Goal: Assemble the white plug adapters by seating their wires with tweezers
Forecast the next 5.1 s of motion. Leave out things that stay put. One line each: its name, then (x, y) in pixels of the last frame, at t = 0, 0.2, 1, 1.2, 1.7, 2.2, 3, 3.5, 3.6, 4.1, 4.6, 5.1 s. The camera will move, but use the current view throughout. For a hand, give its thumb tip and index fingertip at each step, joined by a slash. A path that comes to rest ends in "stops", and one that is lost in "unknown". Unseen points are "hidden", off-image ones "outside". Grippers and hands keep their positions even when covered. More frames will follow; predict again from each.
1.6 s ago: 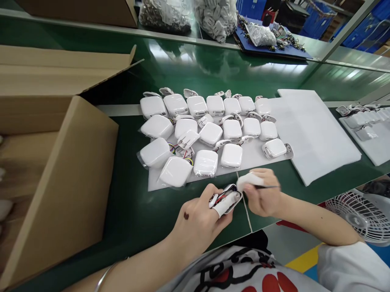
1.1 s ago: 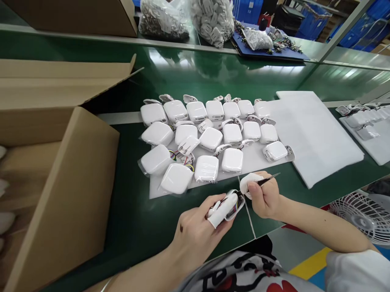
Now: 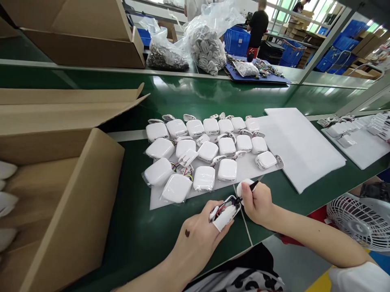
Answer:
white plug adapter with exposed wires: (228, 210) (228, 209) (228, 207) (228, 208) (227, 210) (227, 208) (225, 202) (226, 206) (226, 207) (227, 209) (227, 213) (229, 213)
black tweezers: (252, 187) (254, 186) (259, 193) (262, 200) (243, 192) (245, 186) (244, 193) (242, 188) (243, 188) (242, 190) (239, 192) (242, 187)
left hand: (228, 218)/(226, 208) (228, 218)/(226, 209) (229, 216)/(227, 214) (229, 216)/(227, 214) (228, 215)/(225, 217) (228, 217)/(225, 213) (228, 212)/(222, 195) (229, 215)/(226, 211) (230, 216)/(226, 213) (231, 218)/(227, 213) (229, 220)/(226, 214) (232, 222)/(228, 218)
right hand: (245, 184)/(251, 205) (244, 188)/(250, 205) (248, 191)/(254, 213) (248, 198)/(250, 215) (236, 192)/(246, 207) (234, 189)/(249, 202) (241, 196)/(245, 204) (236, 193)/(243, 201) (236, 194)/(242, 203) (237, 194)/(245, 201) (233, 197)/(240, 205) (233, 193)/(242, 205)

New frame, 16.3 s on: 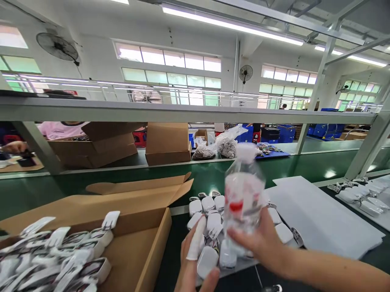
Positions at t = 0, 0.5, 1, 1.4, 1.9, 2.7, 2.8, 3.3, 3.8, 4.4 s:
white plug adapter with exposed wires: hidden hidden (212, 267) (215, 269) (219, 290) (220, 287) (219, 287) (223, 289) (225, 288) (231, 291)
black tweezers: hidden hidden (256, 291) (256, 291) (264, 278) (247, 258) (248, 262) (239, 284) (242, 287) (249, 256)
clear water bottle with red label: (243, 199) (278, 65) (259, 84) hidden hidden hidden hidden hidden hidden hidden
right hand: (215, 237)/(234, 183) (265, 81)/(285, 73) (258, 118)/(264, 114) outside outside/(268, 281) (241, 262)/(242, 264) (240, 268)/(240, 271) (233, 288)/outside (234, 279)/(233, 288) (243, 246)/(246, 264)

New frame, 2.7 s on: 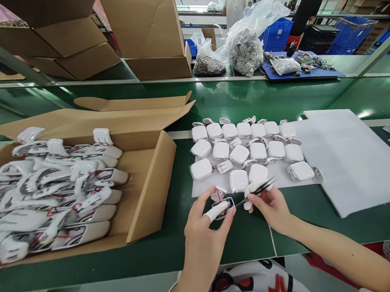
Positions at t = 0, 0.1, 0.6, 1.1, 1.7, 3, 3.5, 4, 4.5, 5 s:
white plug adapter with exposed wires: (224, 207) (223, 207) (227, 209) (228, 209) (234, 210) hidden hidden (237, 211) stops
black tweezers: (256, 191) (255, 194) (243, 204) (246, 209) (258, 192) hidden hidden (273, 189) (269, 205) (272, 252)
left hand: (229, 209)/(228, 204) (228, 207)/(228, 203) (225, 206)/(225, 209) (229, 220)/(221, 200) (233, 219)/(227, 204) unknown
right hand: (248, 196)/(249, 195) (246, 199)/(246, 199) (237, 208)/(239, 210) (239, 206)/(237, 207) (254, 183)/(253, 196) unknown

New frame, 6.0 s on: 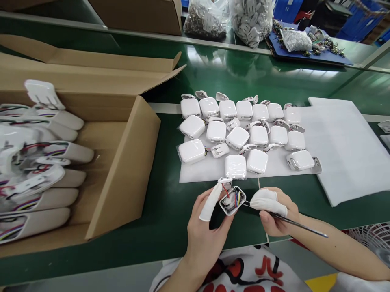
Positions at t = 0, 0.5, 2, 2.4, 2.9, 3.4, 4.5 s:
black tweezers: (289, 221) (275, 244) (270, 240) (265, 174) (274, 175) (268, 186) (271, 178)
right hand: (265, 213)/(251, 208) (249, 218)/(244, 219) (247, 216)/(239, 215) (255, 179)/(260, 198) (259, 179)/(263, 200) (249, 189)/(247, 200) (256, 185)/(261, 201)

